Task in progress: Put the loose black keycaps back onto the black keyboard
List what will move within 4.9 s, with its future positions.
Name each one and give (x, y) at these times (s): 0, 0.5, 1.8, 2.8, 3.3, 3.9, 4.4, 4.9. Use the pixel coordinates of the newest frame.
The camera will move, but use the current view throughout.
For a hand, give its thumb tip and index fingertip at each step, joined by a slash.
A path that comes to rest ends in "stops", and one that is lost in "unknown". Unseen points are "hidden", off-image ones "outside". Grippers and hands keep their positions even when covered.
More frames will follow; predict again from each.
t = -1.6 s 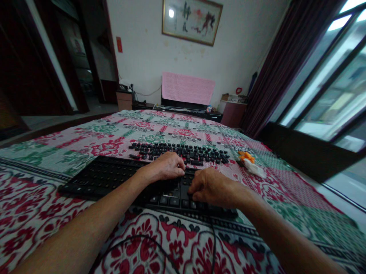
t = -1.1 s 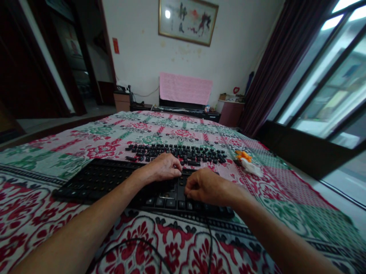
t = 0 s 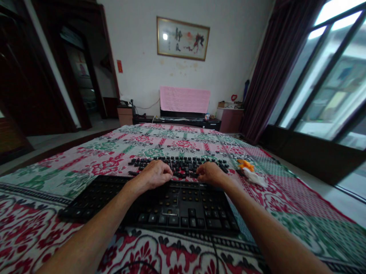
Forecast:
wide black keycap: (194, 176) (184, 187) (169, 205) (169, 209) stops
left hand: (171, 176)/(172, 178) (162, 183)/(165, 184) (162, 210)/(162, 209) (161, 213)/(162, 209) (163, 213)/(165, 208) (165, 211)/(164, 209) (170, 187)/(171, 190) (186, 171)/(186, 171)
right hand: (201, 178)/(196, 175) (190, 195)/(185, 189) (180, 206)/(173, 208) (178, 212)/(172, 210) (178, 214)/(173, 210) (177, 210)/(176, 212) (200, 175)/(201, 182) (204, 178)/(202, 183)

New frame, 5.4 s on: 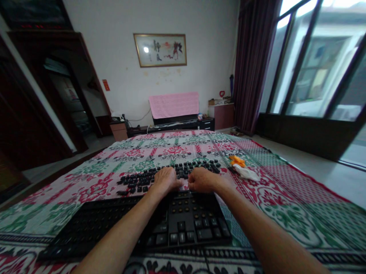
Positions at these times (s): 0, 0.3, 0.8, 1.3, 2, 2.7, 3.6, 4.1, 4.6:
small black keycap: (178, 181) (179, 181) (169, 187) (168, 192) (167, 196) (162, 197) (151, 227) (149, 226) hidden
left hand: (184, 181)/(173, 181) (180, 180)/(176, 179) (169, 193)/(165, 189) (162, 197)/(165, 193) (158, 202)/(164, 197) (152, 197)/(157, 196) (145, 191)/(149, 192) stops
right hand: (192, 185)/(192, 190) (189, 182)/(186, 186) (170, 189)/(168, 191) (168, 192)/(166, 192) (166, 196)/(165, 198) (162, 203)/(161, 206) (146, 228)/(150, 234) (145, 222)/(148, 228) (143, 224)/(146, 229)

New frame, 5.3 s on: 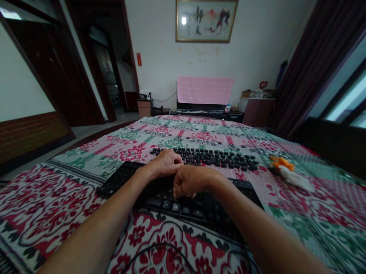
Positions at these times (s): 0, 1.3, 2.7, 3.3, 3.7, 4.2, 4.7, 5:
black keyboard: (176, 195) (181, 196) (184, 194) (189, 194) stops
small black keycap: hidden (183, 195) (193, 202) (193, 202) (194, 200) (195, 198) (195, 196) (196, 193)
left hand: (182, 167)/(181, 169) (175, 176)/(178, 179) (127, 163)/(126, 168) (132, 162)/(129, 162) (183, 189)/(187, 188) (185, 195)/(190, 195) (186, 195)/(187, 195) (191, 191)/(185, 199)
right hand: (179, 197)/(180, 199) (187, 192)/(187, 197) (236, 178)/(236, 185) (240, 172)/(243, 179) (206, 195)/(202, 197) (200, 196)/(199, 200) (202, 192)/(197, 195) (201, 189)/(197, 194)

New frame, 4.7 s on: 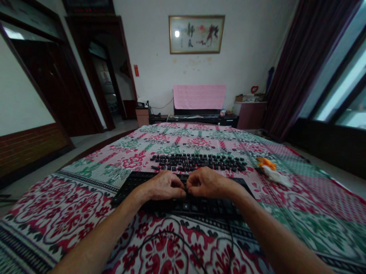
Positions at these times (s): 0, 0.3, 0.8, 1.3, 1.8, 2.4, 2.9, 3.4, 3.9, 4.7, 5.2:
small black keycap: (187, 192) (187, 189) (185, 187) (184, 188) (183, 195) (180, 198) (180, 199) (181, 199) hidden hidden hidden
black keycap: hidden hidden hidden hidden hidden hidden hidden hidden hidden (198, 171) (206, 173)
left hand: (182, 194)/(183, 194) (186, 190)/(182, 197) (183, 191)/(185, 191) (184, 191)/(185, 191) (176, 182)/(179, 184) (175, 181)/(178, 182) (176, 181)/(178, 183) (176, 184)/(179, 186) (171, 176)/(174, 178) (146, 165)/(146, 162) (147, 169)/(141, 177)
right hand: (195, 190)/(192, 194) (194, 188)/(191, 192) (193, 190)/(185, 186) (190, 191)/(185, 189) (195, 196)/(186, 194) (191, 200)/(187, 199) (189, 201)/(189, 200) (189, 199)/(189, 200) (200, 175)/(202, 181) (203, 173)/(200, 172) (207, 174)/(209, 178)

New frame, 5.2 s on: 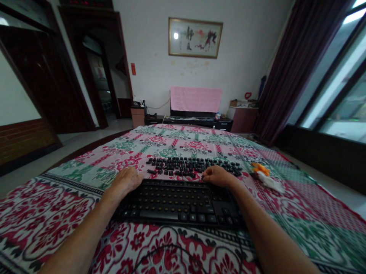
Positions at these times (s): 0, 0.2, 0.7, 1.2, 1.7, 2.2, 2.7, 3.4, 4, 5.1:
black keyboard: (186, 202) (193, 203) (202, 206) (202, 206) (203, 206) (203, 207) (203, 206) (203, 207) (203, 206) (200, 205)
black keycap: (203, 178) (210, 177) (200, 206) (198, 211) (197, 211) (197, 212) (197, 213) (197, 213) (197, 213) hidden
left hand: (143, 173)/(136, 182) (151, 174)/(143, 183) (160, 176)/(156, 176) (170, 180)/(170, 181) (173, 183)/(173, 183) (173, 183)/(173, 183) (173, 182)/(173, 183) (173, 182)/(173, 183) (174, 182)/(174, 183) (150, 177)/(148, 180)
right hand: (205, 179)/(207, 183) (211, 179)/(213, 182) (208, 212)/(197, 207) (206, 218)/(197, 210) (204, 212)/(199, 212) (206, 217)/(199, 213) (207, 218)/(198, 213) (204, 218)/(199, 210) (202, 213)/(199, 211) (198, 177)/(196, 175)

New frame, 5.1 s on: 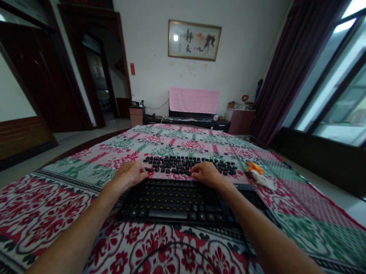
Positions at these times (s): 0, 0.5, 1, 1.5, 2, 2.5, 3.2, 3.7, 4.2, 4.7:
black keyboard: (196, 202) (198, 202) (207, 204) stops
black keycap: (189, 174) (189, 174) (196, 183) (195, 192) (194, 194) (199, 208) stops
left hand: (147, 173)/(144, 177) (140, 179)/(141, 183) (146, 180)/(147, 185) (147, 180)/(148, 184) (147, 181)/(148, 185) (147, 180)/(148, 183) (147, 180)/(150, 182) (184, 198)/(182, 200) (199, 208)/(195, 209) (197, 206)/(192, 209)
right hand: (194, 175)/(192, 173) (191, 174)/(191, 175) (201, 184)/(198, 188) (202, 197)/(197, 196) (200, 196)/(195, 194) (208, 214)/(201, 208) (201, 217)/(203, 209) (205, 216)/(205, 210) (205, 217)/(202, 209) (203, 211)/(201, 209)

